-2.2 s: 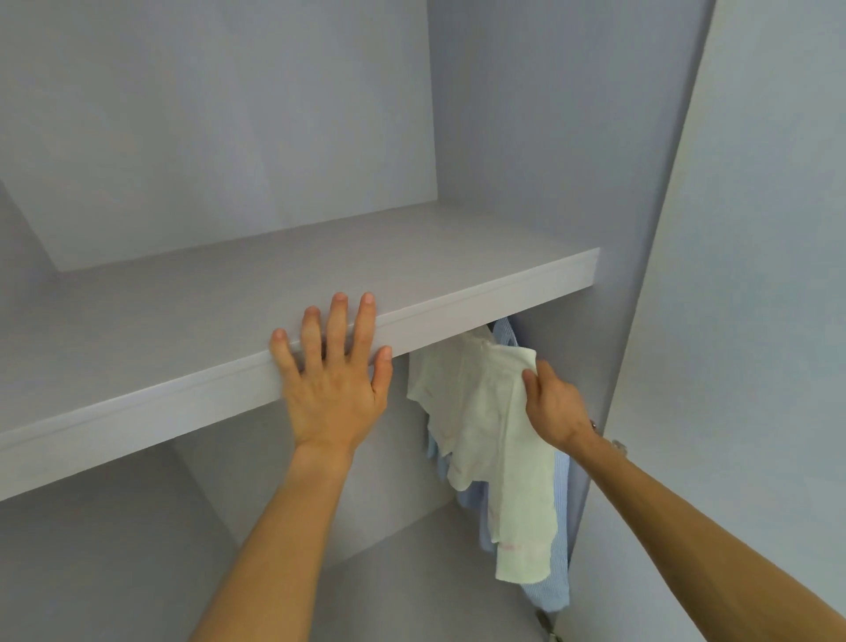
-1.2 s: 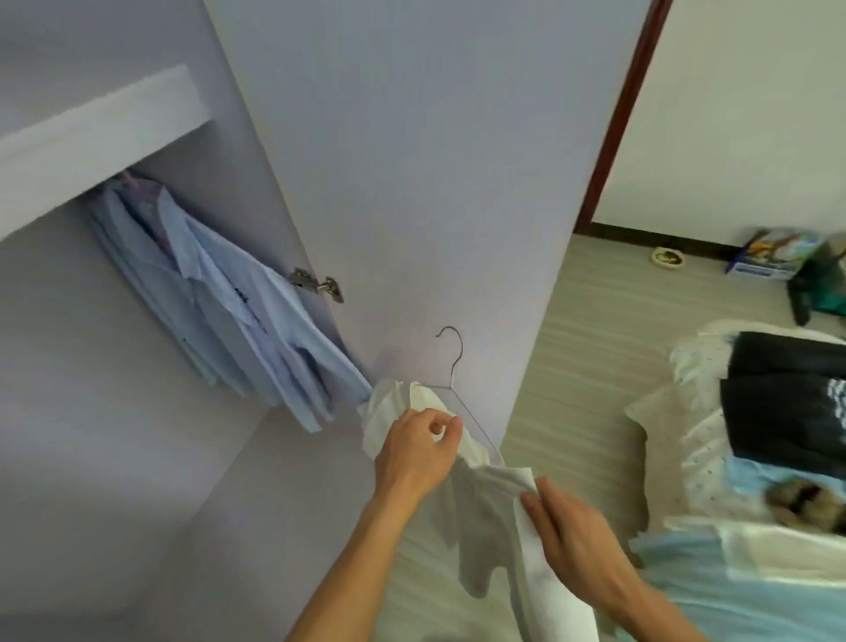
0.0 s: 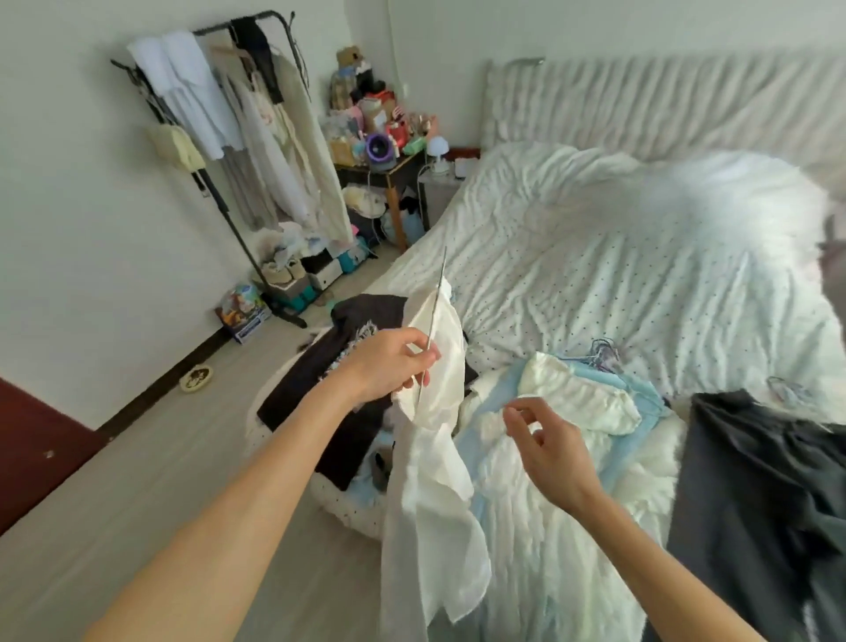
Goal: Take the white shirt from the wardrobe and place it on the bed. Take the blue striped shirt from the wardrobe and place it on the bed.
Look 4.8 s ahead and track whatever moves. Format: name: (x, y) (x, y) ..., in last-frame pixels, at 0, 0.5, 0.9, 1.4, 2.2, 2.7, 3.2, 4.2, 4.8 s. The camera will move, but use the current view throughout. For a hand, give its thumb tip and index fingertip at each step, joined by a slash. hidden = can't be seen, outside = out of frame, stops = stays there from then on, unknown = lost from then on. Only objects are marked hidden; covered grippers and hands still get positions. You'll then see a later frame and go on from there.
white pleated garment on wire hanger: (430, 483) (498, 439) (490, 477) (513, 459) (568, 410) (567, 433) (565, 419) stops
left hand: (437, 351)/(437, 361) (496, 326)/(501, 349) (495, 382)/(495, 400) (528, 364)/(532, 373) (575, 334)/(575, 337) (572, 372)/(569, 356) (530, 453)/(523, 428) outside unknown
right hand: (508, 413)/(503, 417) (636, 375)/(677, 346) (630, 461)/(638, 463) (623, 413)/(630, 426) (635, 375)/(637, 384) (622, 390)/(624, 388) (568, 450)/(581, 434) (352, 619)/(329, 609) unknown

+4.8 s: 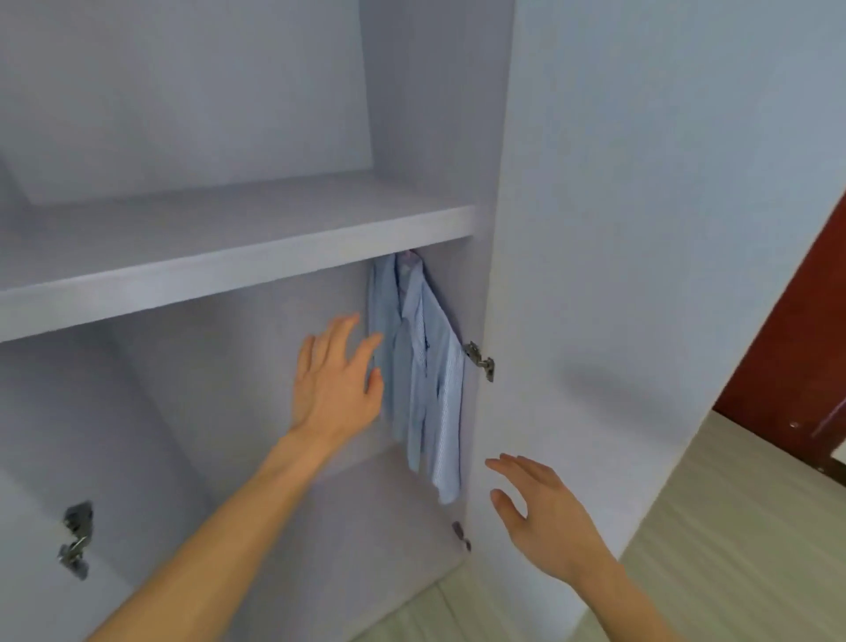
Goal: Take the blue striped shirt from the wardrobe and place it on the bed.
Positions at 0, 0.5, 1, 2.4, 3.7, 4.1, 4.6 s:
blue striped shirt on pink hanger: (420, 364) (420, 364) (420, 377) (445, 453) outside outside outside
left hand: (370, 373)/(371, 341) (307, 245)/(285, 231) (309, 250)/(284, 221) (322, 265)/(288, 224) outside outside outside
right hand: (498, 490)/(488, 454) (441, 341)/(437, 314) (423, 305)/(433, 300) (452, 393)/(456, 406) outside outside outside

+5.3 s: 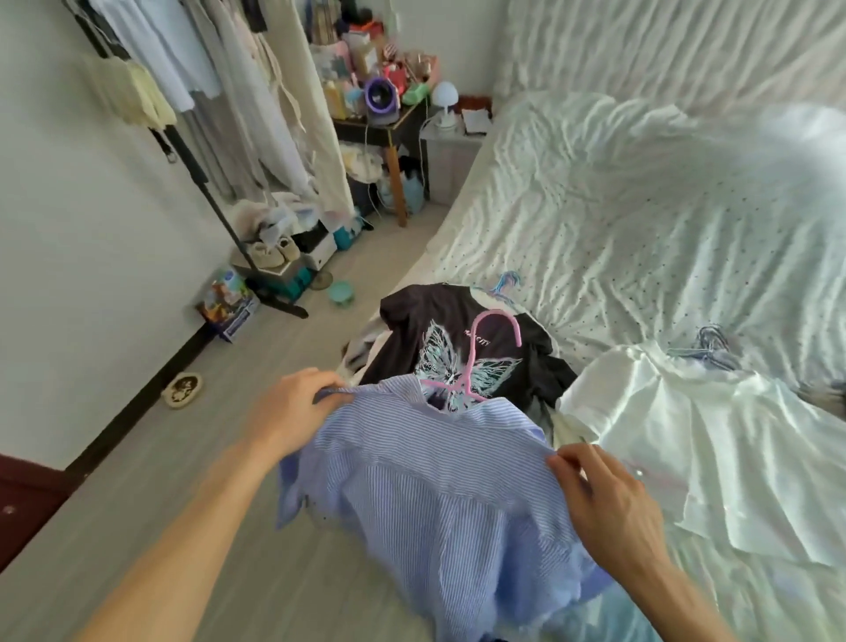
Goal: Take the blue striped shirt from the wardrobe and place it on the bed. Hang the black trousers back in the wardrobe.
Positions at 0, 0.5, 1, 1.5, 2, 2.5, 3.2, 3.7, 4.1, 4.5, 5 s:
blue striped shirt on pink hanger: (443, 503) (438, 380) (460, 354) (468, 369) (451, 393) stops
left hand: (350, 394)/(351, 400) (372, 242)/(372, 244) (427, 251)/(428, 253) (435, 291)/(443, 286) (461, 298)/(460, 281) (468, 318)/(468, 299) (428, 411)/(427, 384) (427, 400)/(428, 392) (572, 420)/(579, 415) outside outside
right hand: (551, 465)/(555, 470) (549, 318)/(560, 343) (557, 306)/(557, 317) (542, 326)/(544, 331) (522, 318)/(539, 313) (482, 339)/(501, 326) (444, 411)/(469, 397) (471, 409)/(477, 406) (654, 464)/(669, 440) outside outside

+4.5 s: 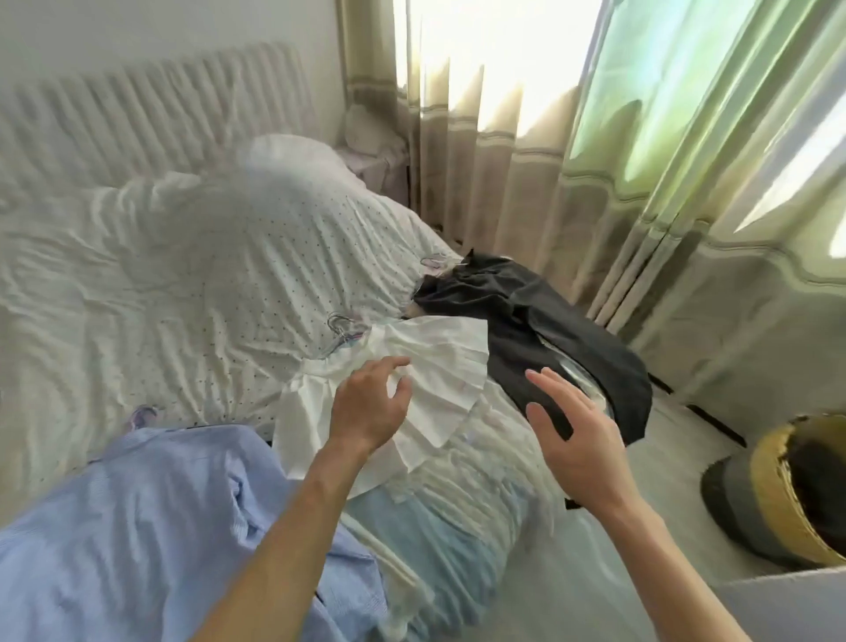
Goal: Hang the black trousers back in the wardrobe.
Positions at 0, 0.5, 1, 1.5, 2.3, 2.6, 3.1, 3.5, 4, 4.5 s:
black trousers on white hanger: (542, 338) (542, 338) (542, 338) (542, 338) (542, 338) (542, 338) (534, 315) (596, 339) (730, 471) outside
left hand: (406, 377)/(408, 360) (425, 262)/(425, 255) (446, 212)/(443, 209) (444, 290)/(435, 289) (435, 301)/(422, 289) (440, 294)/(424, 281) (524, 252)/(518, 260) (635, 284)/(622, 293) (821, 396)/(806, 402) outside
right hand: (530, 407)/(528, 371) (581, 274)/(573, 252) (561, 195)/(552, 183) (509, 264)/(501, 264) (473, 285)/(473, 272) (478, 281)/(480, 269) (551, 256)/(543, 269) (643, 258)/(636, 276) (841, 414)/(842, 408) outside

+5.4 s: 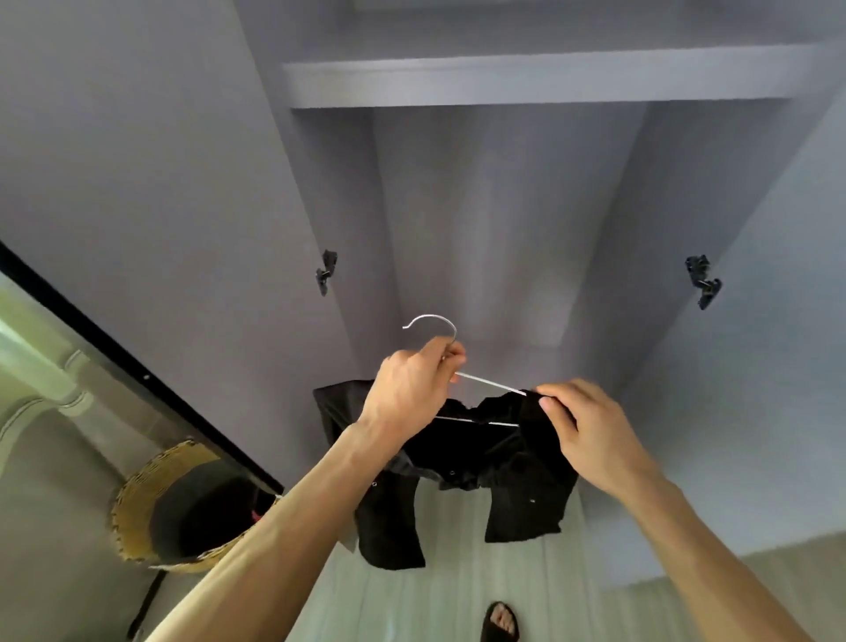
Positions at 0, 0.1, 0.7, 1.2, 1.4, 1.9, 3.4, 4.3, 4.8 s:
black trousers on white hanger: (463, 457) (463, 453) (481, 403) (452, 343) (442, 320) (409, 269) (371, 245) (370, 232) (370, 232)
left hand: (454, 354)/(457, 353) (459, 333)/(461, 331) (475, 285)/(473, 291) (373, 120)/(362, 64) (356, 87)/(354, 43) (356, 86)/(347, 39) (349, 87)/(345, 42) (394, 296)/(399, 274) (381, 434)/(381, 411)
right hand: (548, 402)/(537, 394) (553, 388)/(541, 381) (523, 345)/(521, 349) (465, 290)/(466, 298) (445, 253)/(447, 262) (414, 224)/(412, 231) (338, 203)/(349, 171) (476, 305)/(475, 276) (464, 425)/(462, 412)

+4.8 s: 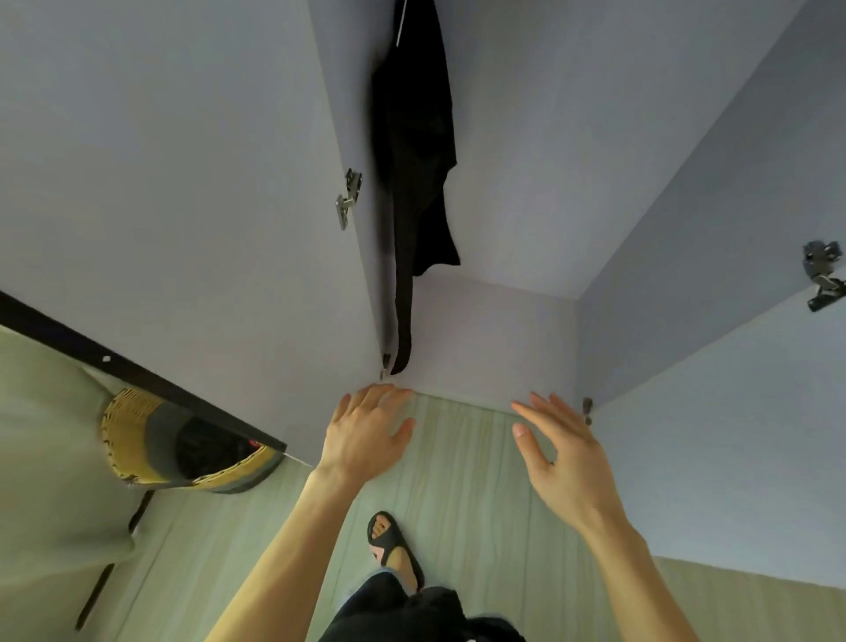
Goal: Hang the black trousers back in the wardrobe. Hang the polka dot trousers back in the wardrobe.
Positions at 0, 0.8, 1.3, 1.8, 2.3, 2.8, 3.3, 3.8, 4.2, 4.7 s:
left hand: (409, 415)/(408, 384) outside outside outside outside outside outside outside outside unknown
right hand: (516, 426)/(512, 406) (308, 616)/(271, 600) outside unknown

